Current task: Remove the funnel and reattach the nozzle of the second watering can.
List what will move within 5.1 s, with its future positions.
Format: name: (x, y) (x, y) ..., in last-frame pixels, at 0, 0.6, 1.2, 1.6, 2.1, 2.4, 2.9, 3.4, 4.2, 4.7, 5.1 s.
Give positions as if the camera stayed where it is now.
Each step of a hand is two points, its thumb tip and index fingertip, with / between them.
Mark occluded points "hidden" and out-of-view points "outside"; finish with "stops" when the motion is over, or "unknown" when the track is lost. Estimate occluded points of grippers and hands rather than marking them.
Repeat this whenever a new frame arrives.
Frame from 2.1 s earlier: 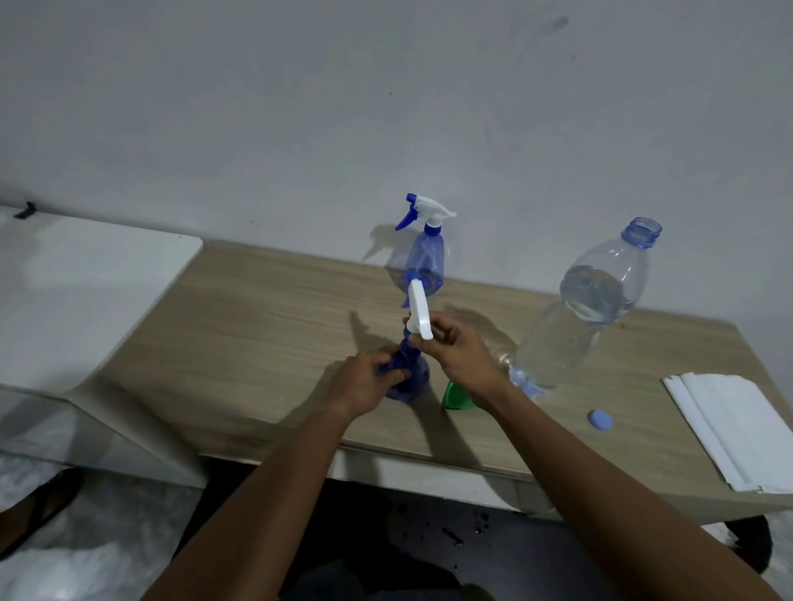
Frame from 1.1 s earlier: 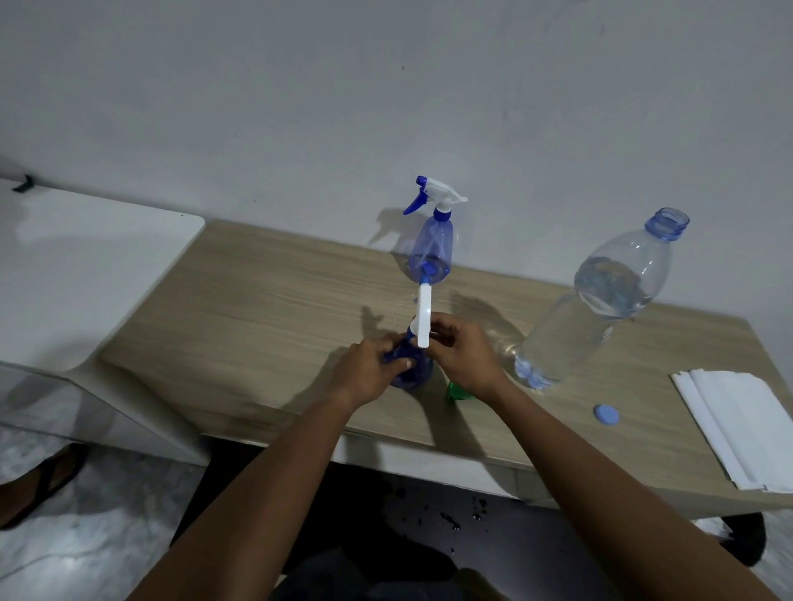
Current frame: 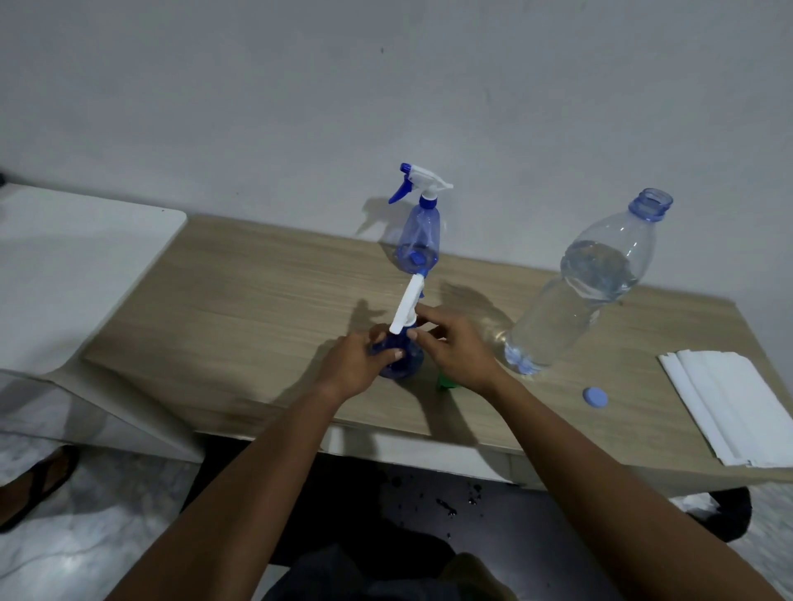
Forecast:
round blue spray bottle: (400, 356) (397, 356) (397, 361) (395, 360) (396, 362) (396, 361) (396, 361) (395, 362) (395, 361) (396, 367) (392, 385)
left hand: (402, 352)/(399, 343) (390, 353)/(395, 341) (395, 361)/(402, 342) (394, 360)/(394, 335) (394, 360)/(394, 340) (396, 360)/(392, 338) (393, 359)/(389, 330) (387, 358)/(395, 334) (387, 359)/(395, 342) (391, 366)/(397, 342) (392, 382)/(395, 356)
right hand: (414, 332)/(400, 315) (397, 333)/(410, 323) (387, 338)/(411, 324) (411, 339)/(400, 322) (392, 337)/(410, 323) (410, 338)/(401, 320) (399, 336)/(405, 325) (398, 339)/(406, 329) (402, 337)/(398, 325) (392, 342)/(420, 310) (393, 342)/(410, 303)

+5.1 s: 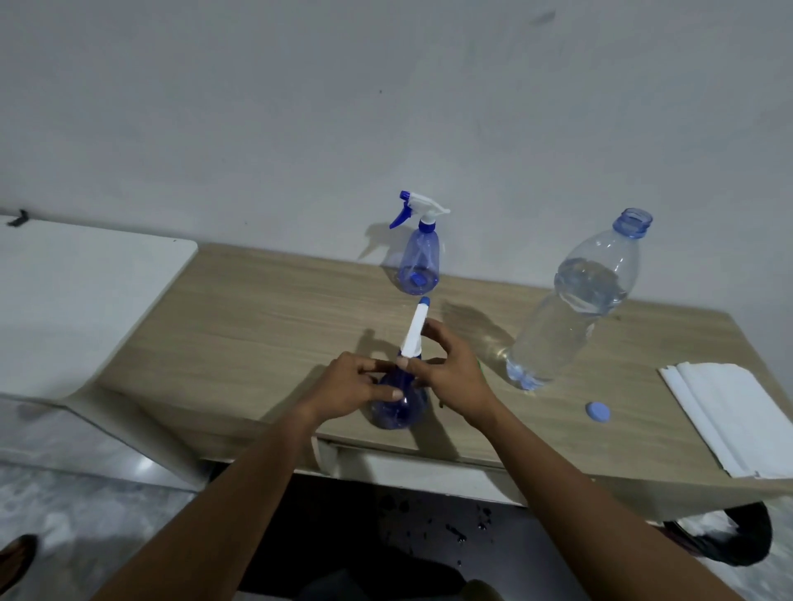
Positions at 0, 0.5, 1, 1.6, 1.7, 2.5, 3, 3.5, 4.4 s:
round blue spray bottle: (398, 401) (392, 447) (388, 458) (385, 464) (385, 464) (387, 457) (387, 452) stops
white spray nozzle with blue tip: (415, 328) (402, 355) (395, 367) (390, 373) (390, 373) (396, 367) (397, 363) stops
left hand: (398, 398)/(400, 373) (394, 426)/(391, 428) (390, 436)/(388, 436) (389, 442)/(385, 441) (386, 441)/(384, 441) (390, 435)/(387, 433) (391, 428)/(388, 428) stops
right hand: (398, 359)/(413, 321) (388, 381)/(391, 363) (383, 390)/(383, 381) (379, 394)/(380, 391) (379, 394)/(380, 390) (386, 388)/(388, 384) (385, 383)/(385, 381) (386, 384)/(387, 379) (383, 382)/(384, 371)

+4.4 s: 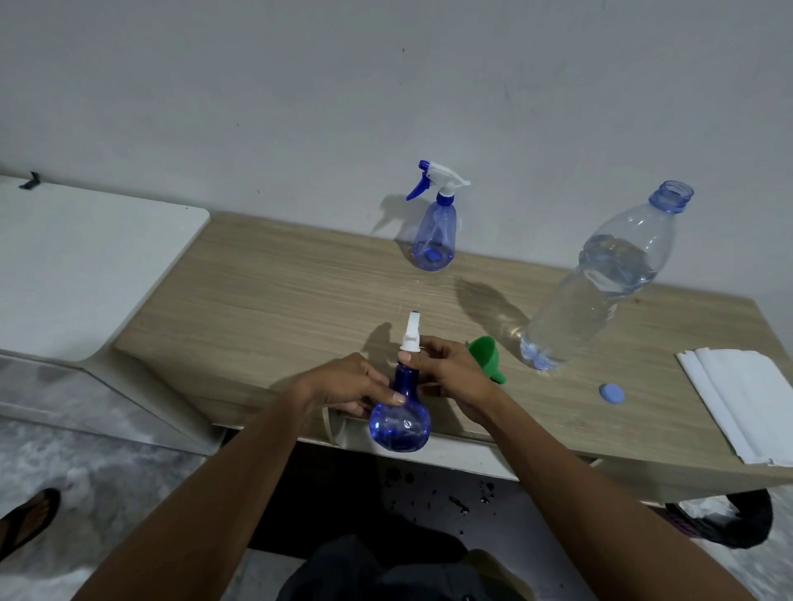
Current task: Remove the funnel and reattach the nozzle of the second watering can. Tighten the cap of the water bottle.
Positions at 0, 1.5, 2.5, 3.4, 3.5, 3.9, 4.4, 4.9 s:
round blue spray bottle: (400, 420) (402, 420) (477, 275) (479, 260) stops
white spray nozzle with blue tip: (411, 333) (413, 330) (491, 226) (497, 204) stops
large clear water bottle: (603, 279) (603, 279) (603, 279) (603, 279) (603, 279) (603, 279) (603, 279) (623, 294)
light blue bottle cap: (612, 393) (612, 393) (612, 393) (612, 393) (612, 393) (615, 393) (651, 285) (679, 178)
left hand: (403, 400)/(402, 399) (403, 401)/(402, 396) (464, 281)/(473, 264) (468, 270)/(469, 252) (483, 274)/(481, 258) (638, 301)/(586, 238) (658, 270)/(596, 222) (675, 244)/(661, 210)
right hand: (398, 356)/(398, 345) (399, 356)/(405, 334) (487, 263)/(491, 242) (492, 269)/(496, 250) (508, 306)/(505, 287) (610, 388)/(617, 372) (663, 296)/(657, 283) (702, 188)/(676, 170)

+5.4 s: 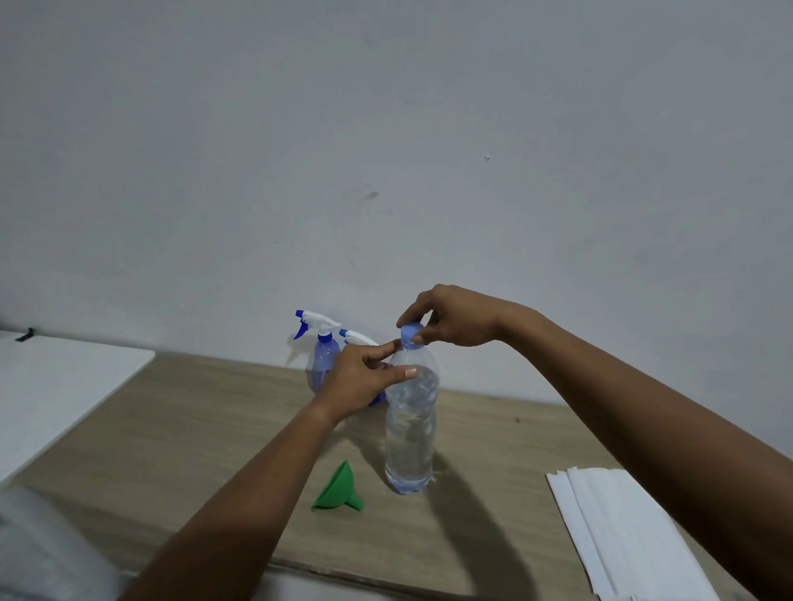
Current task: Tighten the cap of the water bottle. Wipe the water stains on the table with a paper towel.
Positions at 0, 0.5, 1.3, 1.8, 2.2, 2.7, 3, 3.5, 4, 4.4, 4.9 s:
green funnel: (338, 489) (338, 489) (338, 489) (338, 489) (359, 499) (374, 454) (399, 414) (415, 397) (415, 393) (409, 394) (409, 394)
large clear water bottle: (411, 415) (410, 416) (410, 414) (407, 407) (411, 403) (423, 396) (458, 351) (456, 333) stops
light blue bottle cap: (411, 333) (411, 332) (412, 333) (412, 334) (419, 334) (434, 332) (470, 293) (462, 280) stops
left hand: (418, 371)/(411, 347) (416, 370)/(408, 345) (418, 372)/(410, 349) (386, 407)/(370, 368) (355, 508)/(366, 488) (375, 455)/(370, 446) (400, 399)/(398, 389) (412, 383)/(411, 380) (410, 382)/(410, 381) (417, 407)/(411, 390) (541, 504)/(538, 481)
right hand: (415, 336)/(401, 326) (401, 336)/(414, 329) (393, 331)/(437, 334) (415, 354)/(440, 368) (382, 448)/(420, 399) (397, 431)/(429, 397) (433, 382)/(465, 357) (433, 364)/(462, 341) (432, 367)/(461, 341) (447, 427)/(478, 400) (581, 512)/(587, 493)

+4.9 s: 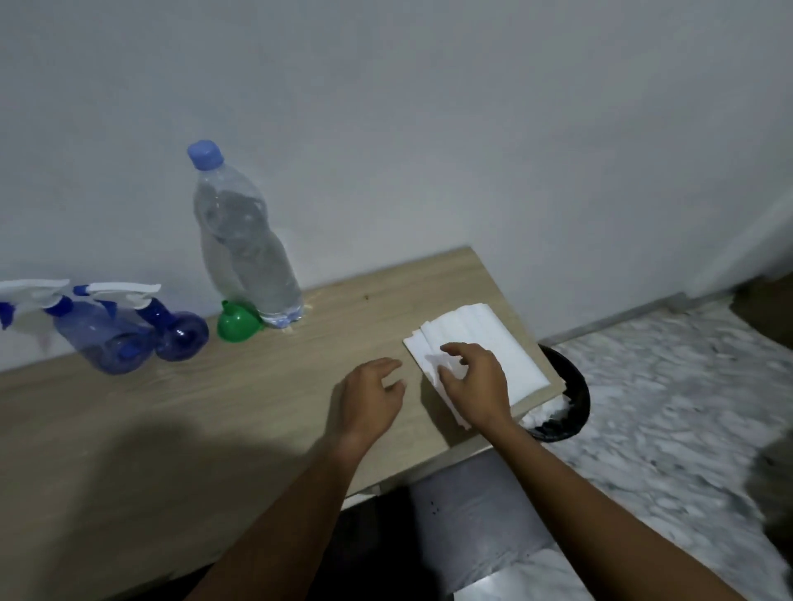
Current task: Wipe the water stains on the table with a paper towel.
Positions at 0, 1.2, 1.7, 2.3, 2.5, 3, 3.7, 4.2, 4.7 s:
stack of white paper towels: (481, 353) (473, 363) (487, 352) (500, 351) (497, 351) (513, 346) (521, 346) (518, 348) (515, 352)
left hand: (403, 379)/(397, 357) (465, 403)/(452, 366) (505, 395)/(490, 359) (441, 393)/(429, 370) (429, 395)/(422, 374) (442, 385)/(432, 364) (470, 366)/(465, 359) (453, 386)/(435, 357) (438, 391)/(424, 358)
right hand: (439, 368)/(441, 348) (531, 353)/(530, 356) (553, 347)/(540, 343) (470, 405)/(474, 378) (461, 406)/(468, 395) (490, 362)/(481, 357) (496, 369)/(492, 375) (480, 372)/(487, 373) (468, 388)/(468, 386)

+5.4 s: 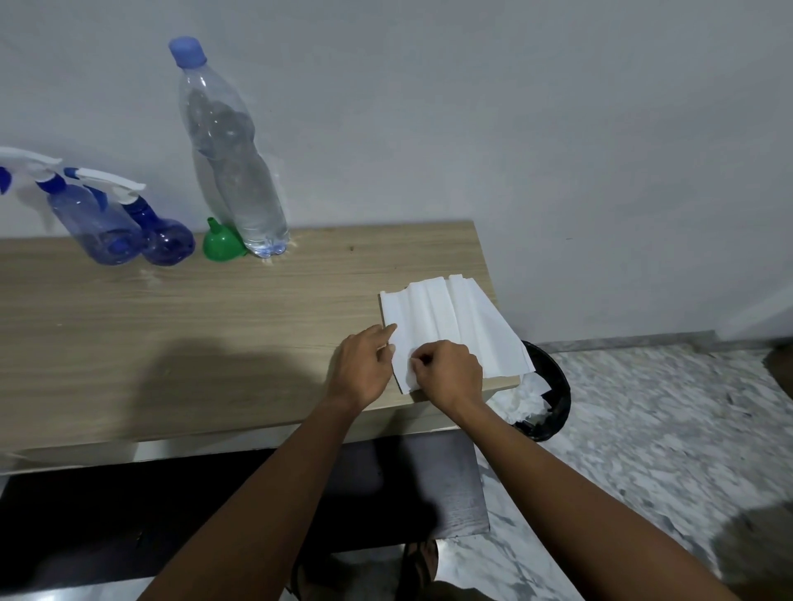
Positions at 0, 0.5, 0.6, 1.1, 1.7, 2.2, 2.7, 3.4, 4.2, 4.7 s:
white paper towel sheet: hidden hidden hidden (425, 318) (470, 294) (491, 307) (525, 247) (311, 318) (62, 285) (64, 307)
left hand: (384, 347)/(391, 328) (390, 352)/(389, 349) (390, 349)/(393, 357) (374, 354)/(394, 344) (431, 342)/(425, 318) (448, 354)/(444, 326) (452, 354)/(446, 326) (243, 377)/(242, 350) (27, 405)/(18, 349) (28, 403)/(3, 344)
right hand: (418, 357)/(412, 361) (430, 344)/(423, 357) (434, 339)/(429, 352) (418, 339)/(417, 344) (505, 294)/(490, 280) (503, 283)/(500, 273) (570, 208)/(556, 223) (308, 300)/(299, 316) (56, 299)/(53, 294) (50, 333)/(54, 311)

